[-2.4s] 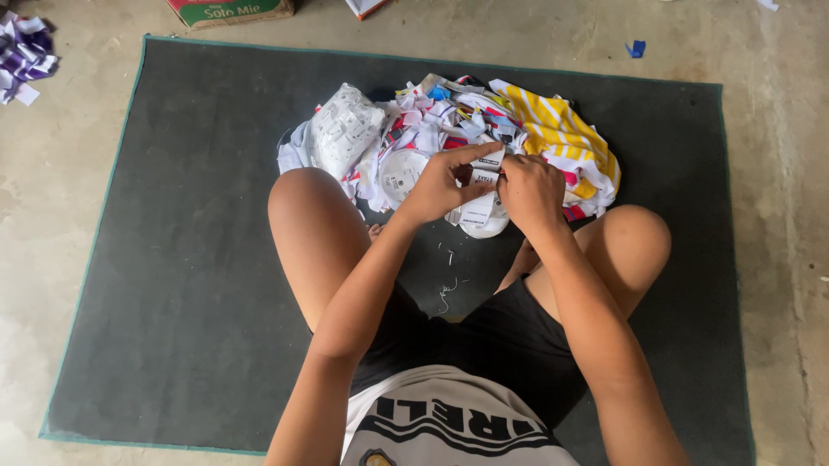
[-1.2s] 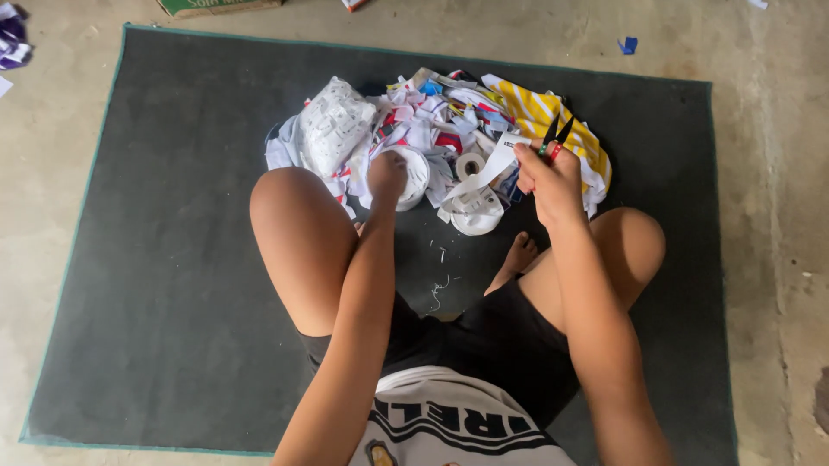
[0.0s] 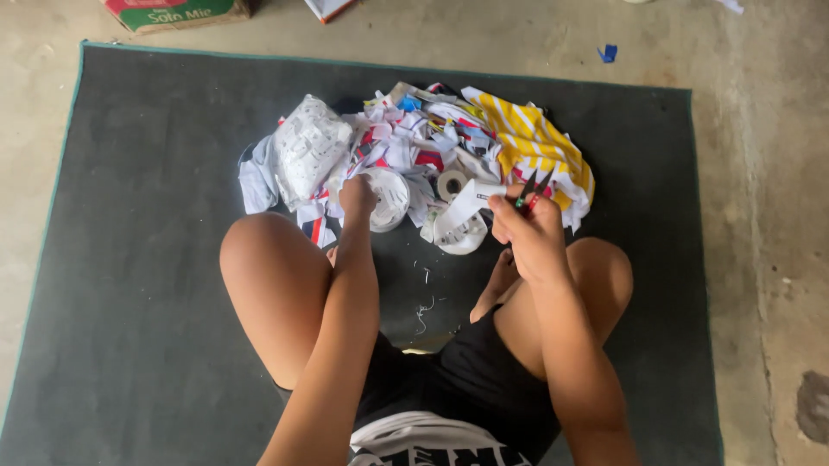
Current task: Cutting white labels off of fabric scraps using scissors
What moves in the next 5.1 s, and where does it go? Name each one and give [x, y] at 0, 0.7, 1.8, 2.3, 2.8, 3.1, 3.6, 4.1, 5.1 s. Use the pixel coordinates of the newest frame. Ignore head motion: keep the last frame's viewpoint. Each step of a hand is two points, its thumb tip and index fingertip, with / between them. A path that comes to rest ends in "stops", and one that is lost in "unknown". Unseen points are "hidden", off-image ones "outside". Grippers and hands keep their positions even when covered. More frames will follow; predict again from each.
red-handled thread snips: [530, 194] [523, 168] [494, 193] [493, 189] [492, 196] stops
white printed label strip: [468, 205] [461, 204] [446, 190] [461, 207] [461, 215] [460, 226] [461, 225] [460, 229] [460, 234]
left hand: [372, 194]/[370, 183] [445, 158]/[451, 144] [447, 185]/[441, 144] [466, 213]/[474, 177] [472, 223]/[482, 187] [471, 227]/[483, 190] stops
right hand: [492, 198]/[492, 196] [488, 167]/[494, 176] [470, 196]/[485, 206] [482, 188]/[503, 202] [489, 197]/[500, 205] [487, 200]/[500, 208] [491, 200]/[503, 209] [491, 199]/[502, 210] [489, 200]/[496, 203]

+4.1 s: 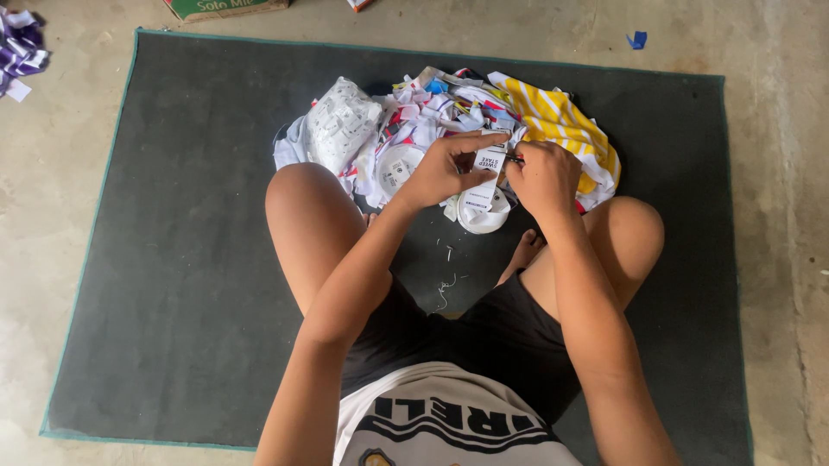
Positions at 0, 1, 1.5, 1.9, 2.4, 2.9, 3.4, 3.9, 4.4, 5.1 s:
red-handled thread snips: [514, 159] [511, 157] [511, 156] [511, 156] [511, 157] [510, 158] [557, 140] [682, 124] [654, 135] [640, 139]
white printed label strip: [484, 177] [485, 182] [485, 181] [484, 181] [482, 179] [483, 180] [496, 175] [578, 152] [565, 158] [562, 159]
small cut white label: hidden hidden hidden hidden hidden hidden [482, 207] [440, 206] hidden hidden
left hand: [495, 176]/[510, 136] [497, 179]/[511, 138] [497, 179]/[511, 137] [497, 181]/[510, 138] [493, 178]/[506, 137] [493, 179]/[507, 134] [495, 203]/[515, 161] [447, 190]/[461, 155] [399, 159]/[402, 160] [394, 147]/[380, 135]
right hand: [514, 161]/[525, 171] [513, 164]/[519, 166] [511, 163]/[516, 164] [514, 163]/[519, 165] [517, 161]/[525, 169] [511, 164]/[520, 166] [522, 155]/[505, 117] [633, 112]/[625, 103] [602, 130]/[597, 112] [589, 134]/[584, 120]

